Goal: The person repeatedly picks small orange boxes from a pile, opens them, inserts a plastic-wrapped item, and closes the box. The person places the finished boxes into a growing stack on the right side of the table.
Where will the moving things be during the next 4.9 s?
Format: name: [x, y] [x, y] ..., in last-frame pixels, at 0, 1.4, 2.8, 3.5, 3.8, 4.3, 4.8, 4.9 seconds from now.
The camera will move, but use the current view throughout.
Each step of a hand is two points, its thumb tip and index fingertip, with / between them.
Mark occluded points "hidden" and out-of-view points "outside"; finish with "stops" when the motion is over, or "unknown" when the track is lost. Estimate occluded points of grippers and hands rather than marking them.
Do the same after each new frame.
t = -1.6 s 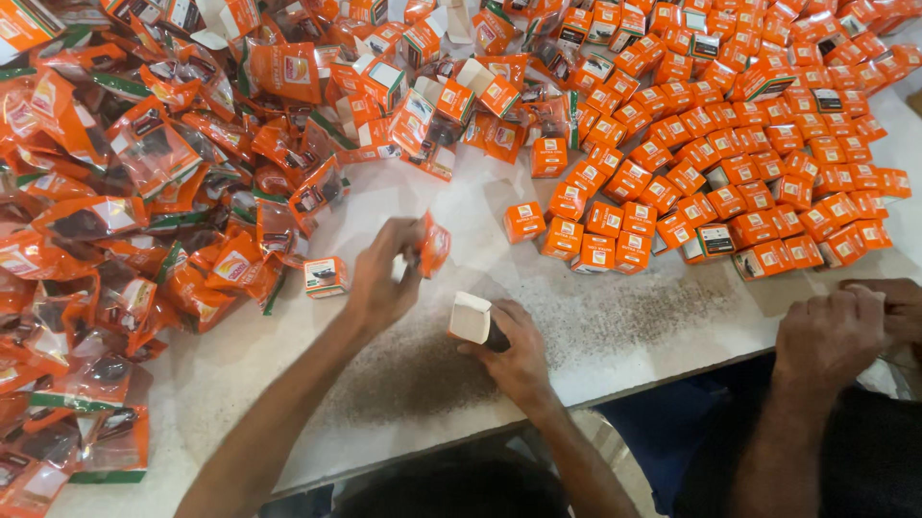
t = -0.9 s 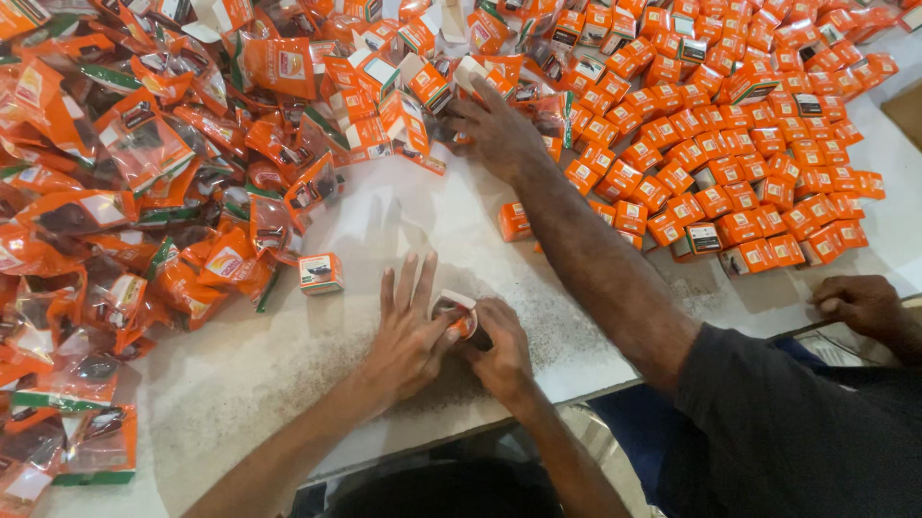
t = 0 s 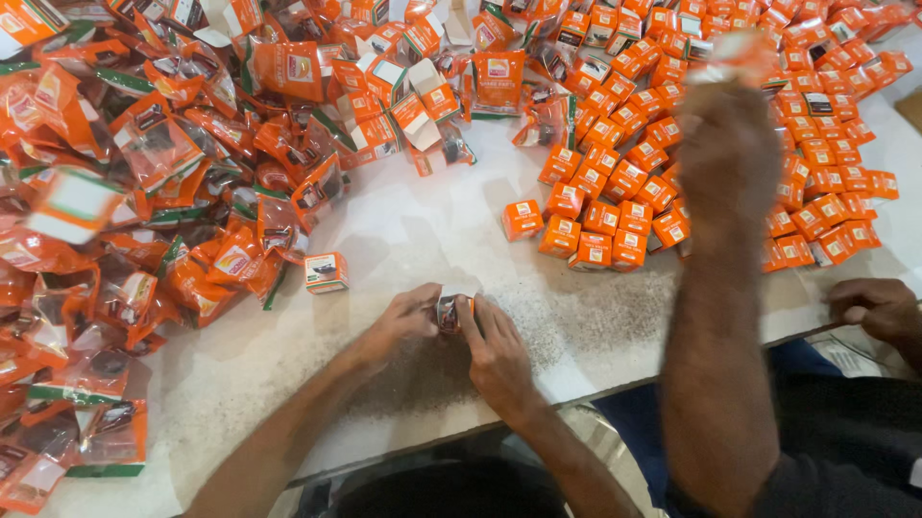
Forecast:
small orange box: [455, 314] [467, 316] [558, 270] stops
small orange box: hidden [249, 371] [465, 322] [463, 323] [455, 320] [450, 316] [460, 322] [454, 325]
orange plastic-wrapped part: [318, 189] [318, 189] [396, 229] [465, 327] [457, 322] [446, 318] hidden hidden
left hand: [439, 325]/[445, 317] [443, 354]/[466, 325] [398, 257]/[391, 230] [448, 332]/[451, 310] [448, 314]/[436, 286] [430, 327]/[450, 303] [441, 326]/[455, 304] [445, 353]/[457, 316]
right hand: [479, 340]/[465, 299] [488, 334]/[473, 283] [452, 346]/[470, 311] [452, 348]/[471, 312] [452, 347]/[471, 305] [473, 351]/[457, 307] [463, 339]/[472, 296] [471, 339]/[476, 294]

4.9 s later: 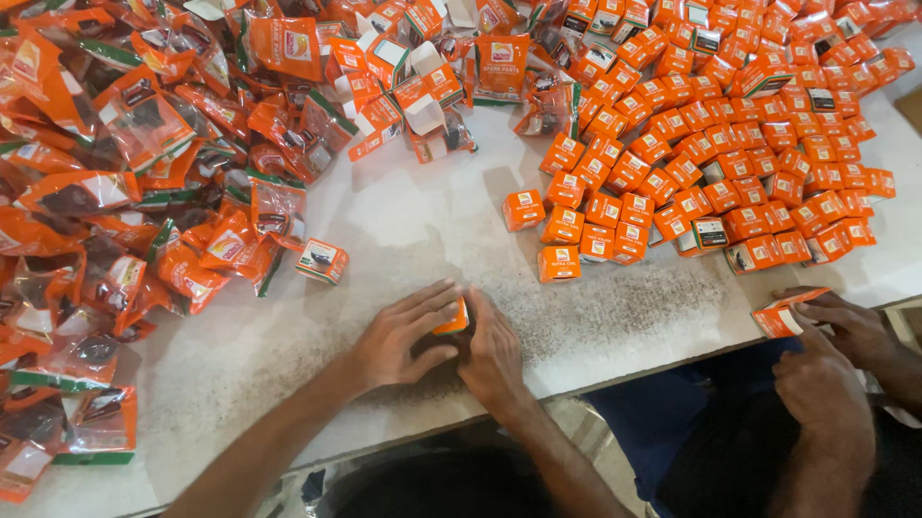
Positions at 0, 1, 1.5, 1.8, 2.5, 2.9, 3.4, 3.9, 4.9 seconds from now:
small orange box: [451, 317] [453, 324] [452, 314] [445, 321] [560, 198] hidden hidden hidden hidden
small orange box: hidden [494, 165] [494, 165] [494, 165] [486, 168] [453, 279] [453, 282] [455, 287] [439, 303]
orange plastic-wrapped part: [277, 206] [277, 206] [277, 206] [277, 206] [277, 206] [277, 206] [325, 200] [448, 307] [436, 306]
left hand: [443, 344]/[455, 307] [446, 339]/[451, 313] [438, 334]/[443, 321] [425, 358]/[446, 333] [471, 199]/[477, 156] [371, 255]/[379, 225] [333, 195]/[321, 181] [435, 321]/[446, 302] [433, 311]/[434, 287]
right hand: [468, 331]/[475, 286] [467, 337]/[474, 295] [455, 338]/[471, 286] [463, 322]/[463, 272] [526, 229]/[553, 178] [464, 289]/[471, 251] [442, 306]/[464, 265] [448, 323]/[457, 289] [433, 331]/[443, 294]

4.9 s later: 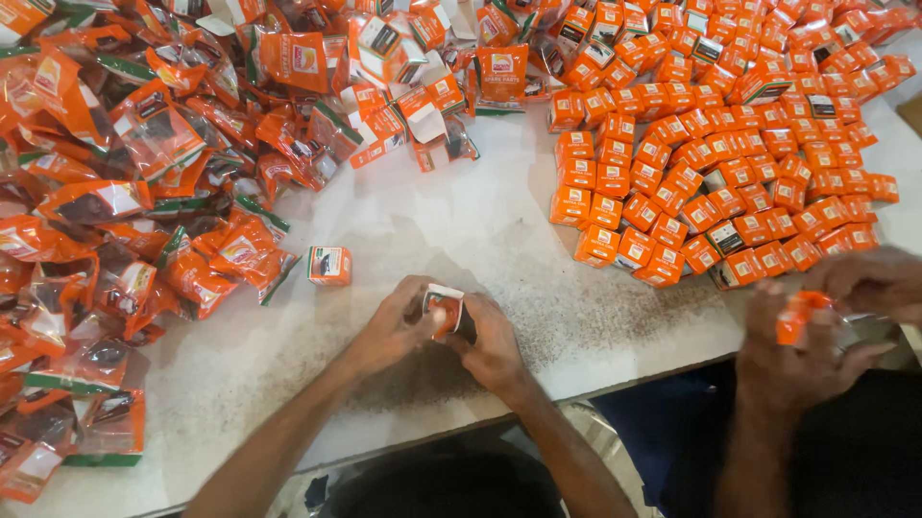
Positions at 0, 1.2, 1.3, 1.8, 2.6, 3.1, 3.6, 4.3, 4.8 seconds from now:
small orange box: [442, 309] [444, 307] [448, 311] [453, 313] [568, 233] stops
small orange box: hidden [359, 192] [359, 192] [359, 192] [468, 286] [473, 292] [455, 307] [447, 300] [448, 294]
orange plastic-wrapped part: hidden hidden hidden hidden hidden [461, 210] [454, 315] [446, 304] [443, 299]
left hand: [436, 317]/[438, 294] [436, 308]/[444, 290] [436, 324]/[450, 299] [441, 339]/[442, 322] [446, 261]/[467, 246] [456, 204]/[468, 181] [432, 341]/[441, 324] [449, 301]/[437, 279] [435, 304]/[441, 294]
right hand: [437, 338]/[446, 301] [455, 329]/[456, 309] [458, 330]/[460, 308] [460, 325]/[467, 293] [465, 304]/[488, 252] [466, 314]/[486, 275] [462, 325]/[467, 291] [454, 330]/[468, 284] [464, 323]/[456, 289]

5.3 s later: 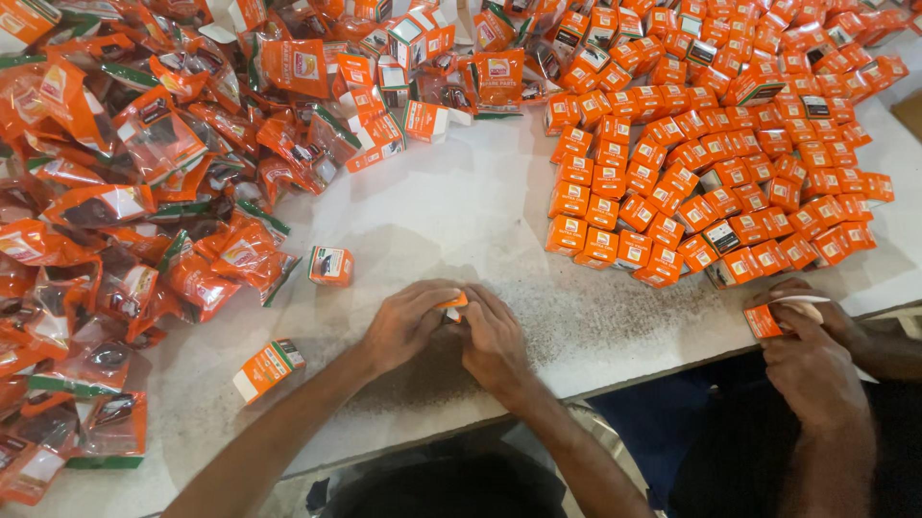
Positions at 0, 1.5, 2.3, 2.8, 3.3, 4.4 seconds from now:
small orange box: [452, 304] [520, 249] stops
small orange box: [269, 368] [257, 376] [439, 323] [439, 313] [431, 312] [427, 315]
orange plastic-wrapped part: hidden hidden [344, 295] [437, 313] [431, 316] [425, 322]
left hand: [439, 315]/[454, 293] outside [355, 304]/[348, 279] [426, 337]/[437, 327] [439, 320]/[435, 306] [424, 308]/[426, 310]
right hand: [463, 325]/[465, 308] [304, 367]/[271, 336] [427, 332]/[449, 297] [444, 348]/[449, 315] [440, 348]/[445, 305] [443, 336]/[436, 308]

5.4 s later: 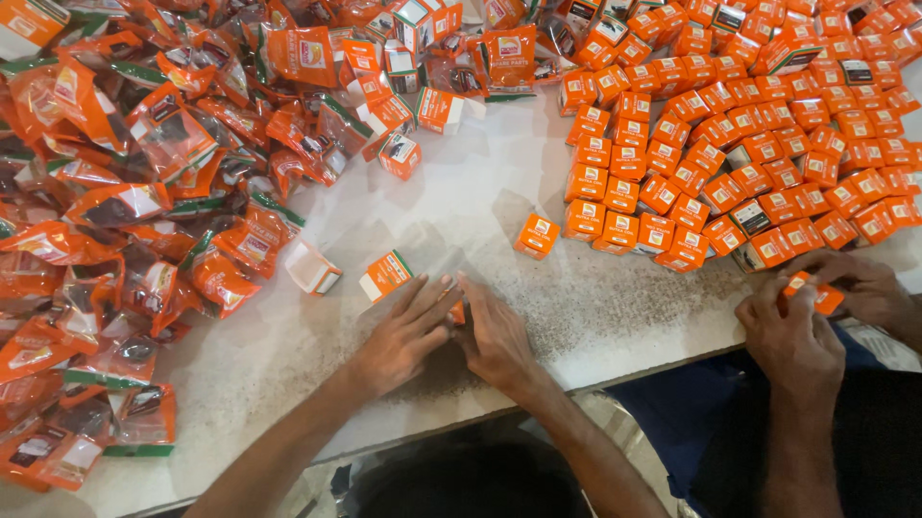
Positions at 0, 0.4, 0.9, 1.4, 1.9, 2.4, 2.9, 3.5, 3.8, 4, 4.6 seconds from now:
small orange box: [537, 235] [549, 207] stops
small orange box: [455, 311] [507, 244] [520, 239] stops
small orange box: [385, 276] [394, 270] [443, 276] [455, 303] [445, 300] [438, 301] [436, 303] [444, 308] [450, 306] [439, 305] [508, 230]
small orange box: [311, 268] [311, 268] [311, 268] [311, 268] [311, 268] [311, 268] [311, 268] [311, 268] [311, 268] [311, 268] [429, 289]
orange plastic-wrapped part: [340, 125] [340, 125] [341, 123] [375, 274] [449, 308] [442, 304] [434, 308] hidden hidden hidden hidden
left hand: [429, 349]/[443, 330] [403, 272]/[400, 250] [360, 169]/[335, 132] [374, 293]/[375, 280] [451, 336]/[448, 301] [441, 305]/[420, 271] [420, 306]/[438, 295] [437, 332]/[443, 306] [434, 331]/[444, 314] [424, 350]/[441, 320] [398, 314]/[420, 288]
right hand: [463, 323]/[470, 271] [482, 285]/[516, 233] [457, 309]/[472, 254] [449, 338]/[459, 295] [457, 330]/[464, 290] [453, 331]/[465, 286] [471, 330]/[447, 295] [459, 321]/[465, 295] [459, 320]/[465, 288] [453, 326]/[453, 275] [436, 313]/[445, 260]

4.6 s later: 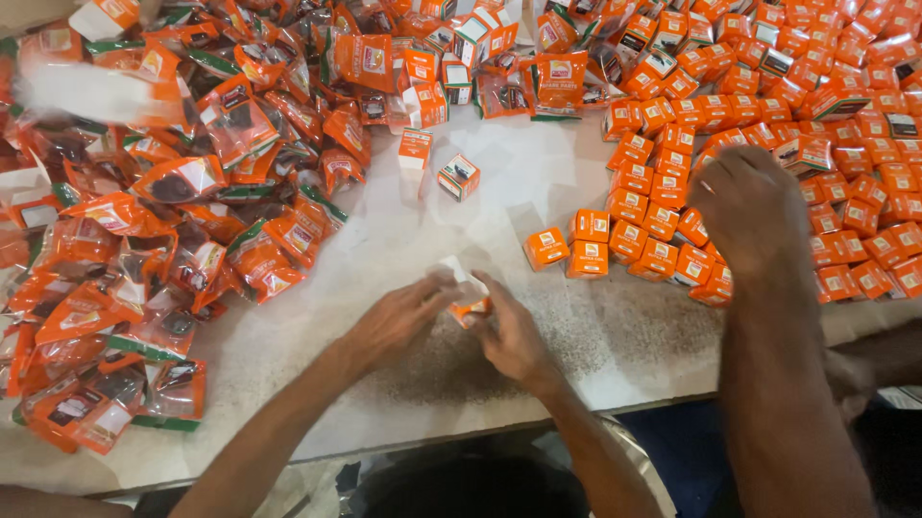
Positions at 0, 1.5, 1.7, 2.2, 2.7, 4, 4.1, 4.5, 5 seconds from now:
small orange box: [465, 298] [470, 308] [472, 307] [468, 306] [470, 303] [473, 309] [469, 308] [537, 233] [541, 232]
small orange box: hidden [391, 182] [391, 182] [391, 182] [391, 182] [391, 182] [391, 182] [390, 191] [460, 299]
left hand: [426, 319]/[451, 296] [463, 335]/[478, 313] [466, 315]/[460, 290] [466, 322]/[470, 300] [459, 309]/[464, 287] [458, 344]/[468, 320] [459, 348]/[472, 316] [375, 189]/[372, 164] [344, 231]/[324, 193]
right hand: [464, 322]/[477, 272] [477, 338]/[483, 302] [478, 339]/[483, 299] [480, 335]/[476, 299] [483, 329]/[481, 309] [483, 325]/[494, 277] [477, 325]/[488, 275] [510, 271]/[533, 220] [462, 318]/[470, 269]

